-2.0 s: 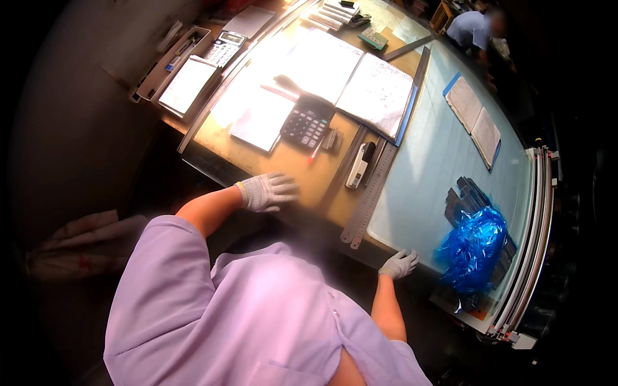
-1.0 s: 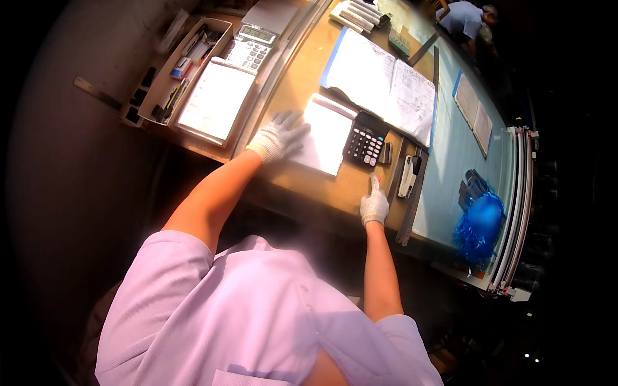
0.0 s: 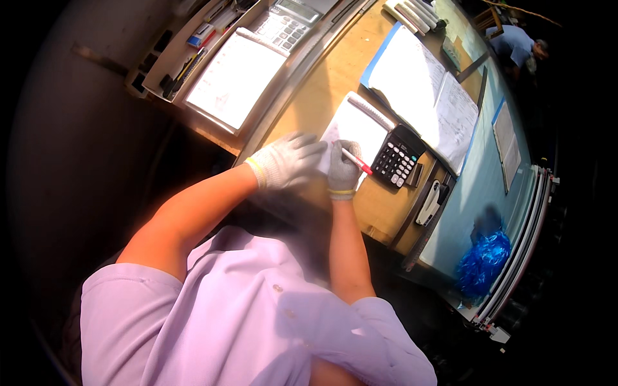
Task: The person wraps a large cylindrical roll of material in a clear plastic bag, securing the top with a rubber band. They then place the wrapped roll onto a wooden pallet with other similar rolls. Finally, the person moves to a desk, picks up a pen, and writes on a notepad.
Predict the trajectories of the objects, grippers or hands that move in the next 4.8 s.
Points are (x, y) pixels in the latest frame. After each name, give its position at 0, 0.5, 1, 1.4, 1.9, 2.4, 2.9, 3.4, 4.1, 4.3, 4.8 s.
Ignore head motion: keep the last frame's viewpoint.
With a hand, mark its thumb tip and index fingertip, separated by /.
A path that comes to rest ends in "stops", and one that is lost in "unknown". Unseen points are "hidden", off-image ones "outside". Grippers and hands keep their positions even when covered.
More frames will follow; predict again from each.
red and white pen: (354, 159) (356, 156) (357, 156) (362, 158) (360, 160) (355, 160) (372, 210) (374, 232) (369, 229) (411, 264) (421, 261)
left hand: (304, 180)/(320, 153) (304, 179)/(318, 154) (305, 179)/(318, 154) (304, 177)/(320, 153) (305, 177)/(323, 152) (304, 177)/(316, 154) (303, 176)/(318, 152) (301, 173)/(316, 151) (281, 163)/(282, 136) (279, 168)/(273, 142) (281, 164)/(270, 143)
right hand: (336, 143)/(336, 146) (335, 142)/(336, 146) (338, 141)/(335, 145) (345, 142)/(343, 150) (342, 144)/(341, 147) (338, 146)/(338, 145) (368, 203)/(374, 198) (376, 223)/(377, 225) (377, 218)/(374, 219) (410, 252)/(416, 254) (421, 256)/(425, 258)

